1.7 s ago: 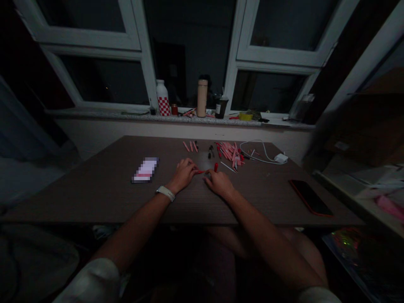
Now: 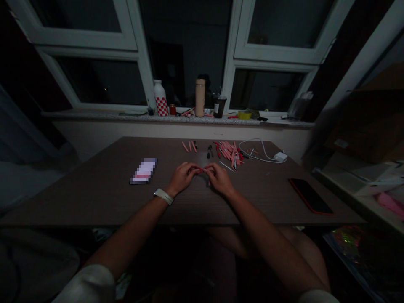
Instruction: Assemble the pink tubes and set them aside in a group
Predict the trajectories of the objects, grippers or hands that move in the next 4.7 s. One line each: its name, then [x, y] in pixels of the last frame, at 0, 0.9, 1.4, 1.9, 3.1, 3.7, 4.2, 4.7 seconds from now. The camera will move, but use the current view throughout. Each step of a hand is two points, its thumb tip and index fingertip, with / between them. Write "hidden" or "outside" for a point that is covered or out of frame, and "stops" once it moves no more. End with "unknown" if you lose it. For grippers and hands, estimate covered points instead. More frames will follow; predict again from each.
clear pen barrel: [202, 170] [201, 170] [203, 170] [203, 171] [203, 174] [207, 171] [210, 168] [212, 167]
left hand: [198, 170]/[199, 169] [199, 172]/[199, 170] [199, 173]/[200, 171] [200, 174]/[200, 172] [197, 169]/[196, 170] [192, 166]/[192, 169] [188, 167]/[188, 169] [191, 173]/[190, 174]
right hand: [204, 169]/[205, 170] [210, 167]/[216, 163] [214, 162]/[213, 168] [209, 163]/[210, 170] [204, 175]/[204, 176] [214, 162]/[218, 162] [208, 167]/[213, 166] [211, 167]/[213, 165]

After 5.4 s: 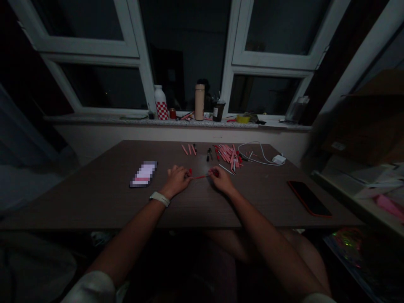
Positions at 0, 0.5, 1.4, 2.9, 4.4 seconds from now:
left hand: [191, 178]/[189, 178] [191, 178]/[188, 178] [198, 179]/[195, 179] [195, 170]/[194, 175] [198, 174]/[197, 174]
right hand: [209, 173]/[210, 173] [209, 173]/[210, 174] [209, 170]/[207, 171] [201, 178]/[203, 177] [201, 179]/[201, 179]

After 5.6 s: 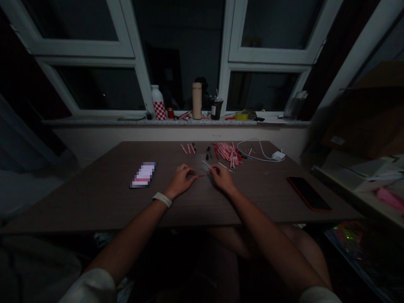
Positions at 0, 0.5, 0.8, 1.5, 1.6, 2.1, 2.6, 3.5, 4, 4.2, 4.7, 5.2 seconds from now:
red ink refill: [199, 176] [200, 177] [200, 171] [193, 161] [193, 161] [194, 164] hidden hidden hidden hidden hidden hidden
left hand: [197, 176]/[196, 173] [196, 177]/[195, 176] [194, 171]/[193, 172] [185, 162]/[186, 162] [185, 162]/[186, 162] [185, 163]/[188, 164] [195, 172]/[192, 162] [191, 172]/[193, 170] [192, 168]/[192, 167] [192, 167]/[193, 165] [194, 168]/[195, 166] [196, 170]/[197, 169]

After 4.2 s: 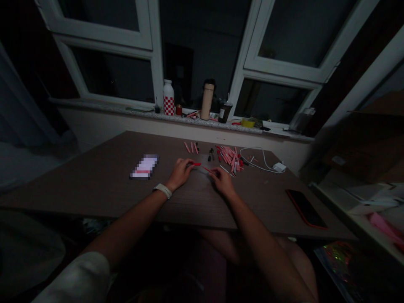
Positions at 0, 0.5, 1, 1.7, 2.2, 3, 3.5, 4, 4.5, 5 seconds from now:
red pen grip sleeve: [197, 164] [199, 167] [199, 171] [199, 173] [203, 170] [206, 168] [203, 169] [199, 172] stops
left hand: [194, 166]/[195, 164] [196, 167]/[197, 165] [198, 170]/[199, 168] [200, 173]/[200, 172] [189, 161]/[190, 160] [183, 176]/[181, 175] [190, 176]/[188, 176] [192, 165]/[190, 167] [194, 167]/[191, 169] [195, 168]/[193, 168]
right hand: [210, 174]/[210, 172] [211, 175]/[210, 172] [209, 176]/[209, 174] [204, 177]/[203, 176] [205, 175]/[206, 173] [208, 173]/[208, 172] [206, 174]/[206, 173] [204, 176]/[202, 174] stops

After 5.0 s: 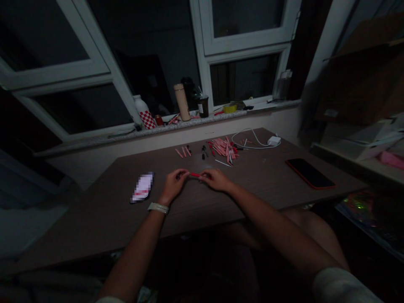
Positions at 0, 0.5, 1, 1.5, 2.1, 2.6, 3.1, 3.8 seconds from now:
red pen grip sleeve: [194, 175] [197, 170] [199, 166] [196, 171] [196, 175] stops
left hand: [189, 173]/[188, 173] [177, 167]/[178, 168] [183, 174]/[182, 175] [186, 169]/[185, 169] [192, 173]/[190, 173] [192, 175]/[192, 174] stops

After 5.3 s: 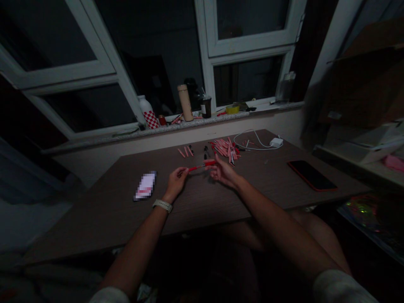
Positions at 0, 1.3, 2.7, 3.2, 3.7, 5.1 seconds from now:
clear pen barrel: [198, 167] [206, 171] hidden [180, 153] stops
red pen grip sleeve: [192, 169] [199, 176] hidden [180, 156] stops
black pen: [205, 157] [205, 157] [205, 157] [206, 153] [203, 157] [203, 166]
left hand: [190, 169]/[189, 171] [198, 179]/[198, 178] [186, 151]/[184, 155] [208, 156]/[204, 157] [201, 159]/[198, 164] [197, 169]/[197, 169]
right hand: [215, 155]/[205, 162] [214, 156]/[212, 164] [209, 166]/[211, 164] [208, 167]/[210, 165] [207, 168]/[208, 169] [210, 161]/[212, 164]

